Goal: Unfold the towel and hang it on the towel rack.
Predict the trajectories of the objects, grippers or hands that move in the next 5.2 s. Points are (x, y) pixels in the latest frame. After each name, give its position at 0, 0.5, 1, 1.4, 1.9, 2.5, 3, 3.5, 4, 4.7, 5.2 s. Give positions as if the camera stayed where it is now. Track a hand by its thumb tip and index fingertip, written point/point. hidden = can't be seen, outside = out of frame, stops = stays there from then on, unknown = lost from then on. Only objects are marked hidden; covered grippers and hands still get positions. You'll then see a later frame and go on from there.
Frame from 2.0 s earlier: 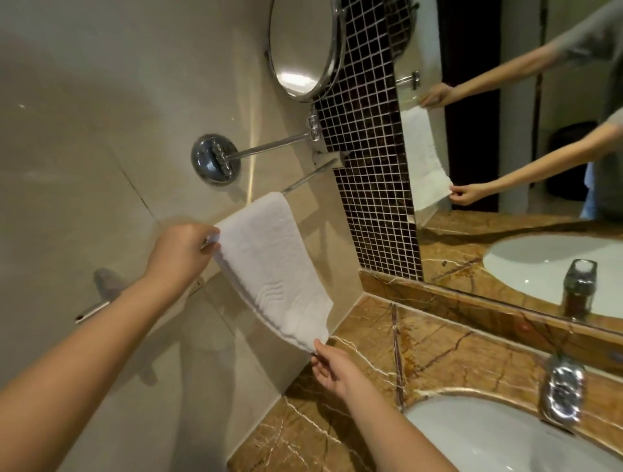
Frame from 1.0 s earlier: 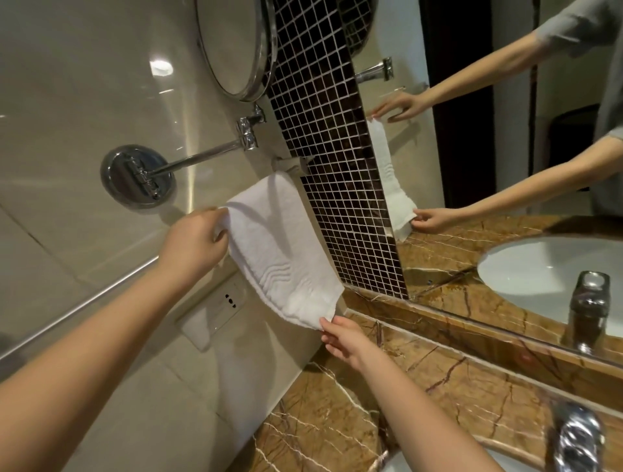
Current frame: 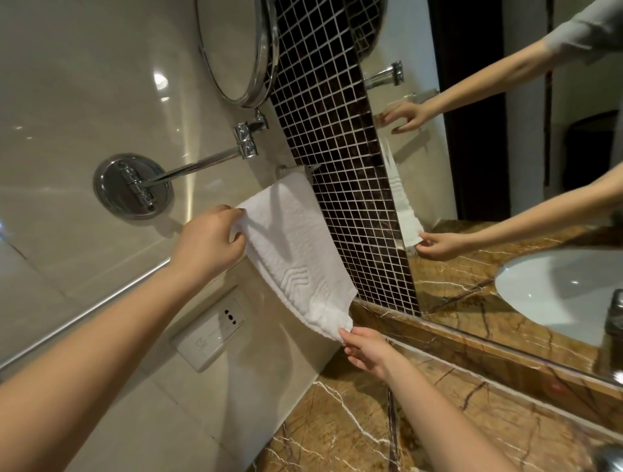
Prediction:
white hand towel: (297, 253) (309, 256) (330, 259) stops
left hand: (235, 232)/(242, 206) (239, 245)/(242, 225) (142, 221)/(171, 215) (73, 214)/(149, 184) unknown
right hand: (337, 333)/(337, 338) (342, 310)/(351, 320) (233, 197)/(268, 172) (198, 237)/(267, 201) unknown

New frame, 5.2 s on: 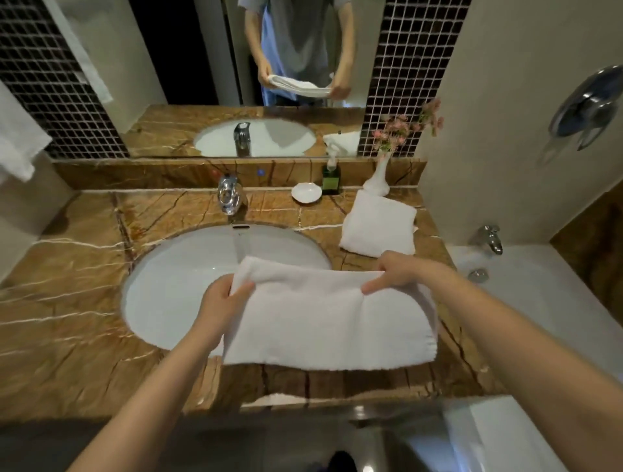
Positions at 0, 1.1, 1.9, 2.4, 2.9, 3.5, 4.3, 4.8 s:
white hand towel: (331, 316) (305, 347) (343, 339) (342, 338) (351, 338) (351, 339) (267, 354) (254, 356)
left hand: (253, 281)/(251, 291) (340, 379)/(338, 349) (411, 302)/(403, 313) (383, 343)/(374, 325) (367, 343)/(359, 320) (335, 333)/(335, 309) (88, 356)/(88, 334) (57, 398)/(59, 373)
right hand: (358, 288)/(382, 283) (357, 338)/(366, 311) (404, 322)/(406, 305) (388, 341)/(397, 312) (422, 344)/(429, 352) (366, 344)/(365, 313) (196, 391)/(188, 385) (163, 413)/(166, 402)

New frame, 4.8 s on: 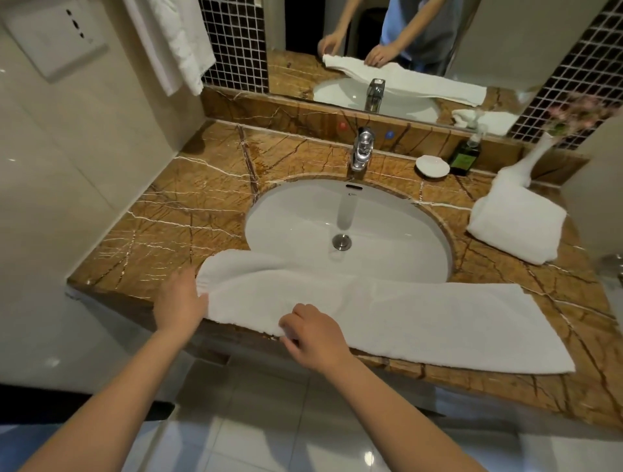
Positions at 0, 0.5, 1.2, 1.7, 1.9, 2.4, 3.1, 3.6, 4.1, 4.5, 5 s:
white hand towel: (370, 313) (364, 310) (394, 317) (390, 318) (394, 319) (393, 317) (395, 321) (420, 329) (444, 335) (434, 332) (427, 327)
left hand: (198, 295)/(200, 275) (434, 354)/(433, 337) (542, 375)/(529, 369) (489, 298)/(490, 291) (489, 298)/(487, 296) (484, 295)/(467, 299) (439, 285)/(421, 293) (444, 299)/(410, 297) (449, 293)/(409, 293) (427, 289)/(392, 293) (400, 297)/(379, 284)
right hand: (286, 338)/(288, 329) (487, 370)/(480, 349) (592, 400)/(591, 391) (556, 309)/(541, 298) (555, 315)/(553, 307) (537, 299)/(539, 300) (539, 304)/(544, 299) (573, 314)/(577, 311) (553, 293)/(541, 281) (416, 293)/(414, 292) (438, 295)/(439, 297)

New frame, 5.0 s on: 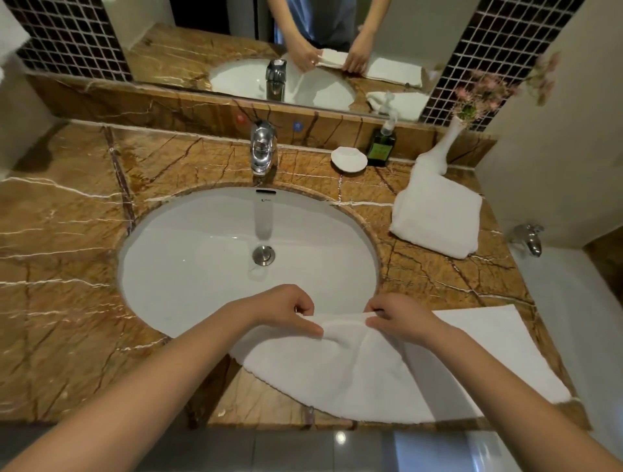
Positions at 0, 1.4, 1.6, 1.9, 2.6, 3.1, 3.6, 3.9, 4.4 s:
white hand towel: (355, 362) (361, 359) (363, 368) (338, 367) (305, 372) (291, 376) (304, 367) (302, 362) (308, 369)
left hand: (321, 332)/(296, 319) (252, 301)/(237, 312) (233, 324)/(245, 299) (179, 304)/(195, 291) (127, 333)/(127, 313) (113, 332)/(100, 329) (110, 332)/(105, 309) (108, 331)/(102, 304) (176, 362)/(168, 325)
right hand: (365, 317)/(367, 319) (225, 352)/(218, 344) (211, 374)/(215, 363) (192, 396)/(197, 387) (158, 355)/(160, 351) (180, 317)/(179, 320) (215, 315)/(221, 319) (284, 310)/(298, 312) (396, 336)/(401, 305)

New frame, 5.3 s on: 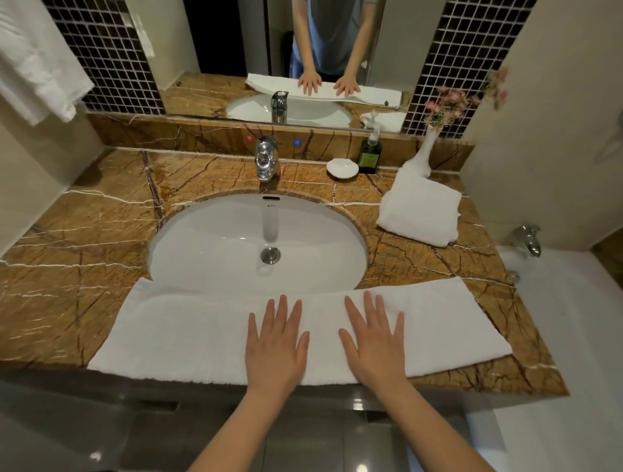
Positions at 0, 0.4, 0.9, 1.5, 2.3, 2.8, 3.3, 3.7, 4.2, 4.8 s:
white hand towel: (307, 331) (318, 337) (299, 339) (292, 341) (272, 294) outside outside outside outside hidden
left hand: (301, 330)/(291, 315) (296, 338)/(281, 324) (297, 368)/(292, 378) (275, 366)/(273, 371) (145, 289)/(143, 299) unknown
right hand: (346, 325)/(352, 298) (347, 311)/(351, 294) (300, 303)/(302, 303) (299, 307)/(300, 302) (213, 211)/(216, 210) outside unknown

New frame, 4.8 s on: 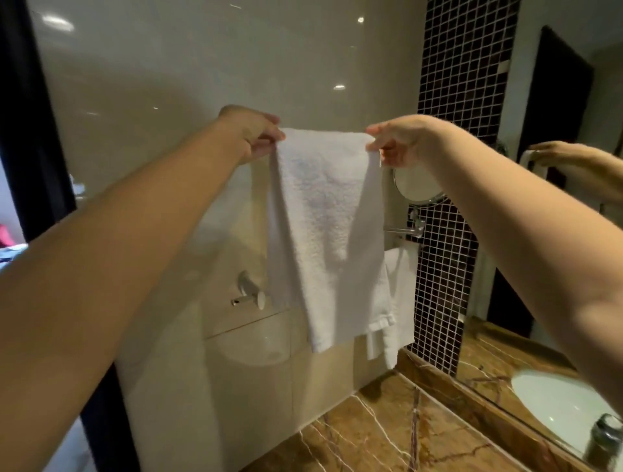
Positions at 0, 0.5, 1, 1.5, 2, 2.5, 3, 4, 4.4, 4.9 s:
white hand towel: (333, 234) (316, 198) (308, 238) (311, 304) (310, 334) (322, 338) (317, 340) (317, 333) (323, 339) (332, 352)
left hand: (282, 140)/(280, 121) (273, 102)/(275, 86) (269, 165)/(274, 153) (269, 248)/(273, 233) (273, 279)/(281, 273) (281, 284)/(287, 288) (289, 283)/(287, 283) (305, 316)/(291, 316) (309, 334)/(304, 340) (332, 402)/(328, 398)
right hand: (366, 149)/(359, 134) (348, 118)/(344, 100) (337, 173)/(328, 157) (332, 240)/(323, 223) (334, 271)/(329, 261) (343, 272)/(327, 266) (320, 276)/(308, 275) (334, 298)/(331, 294) (342, 314)/(341, 314) (367, 372)/(363, 375)

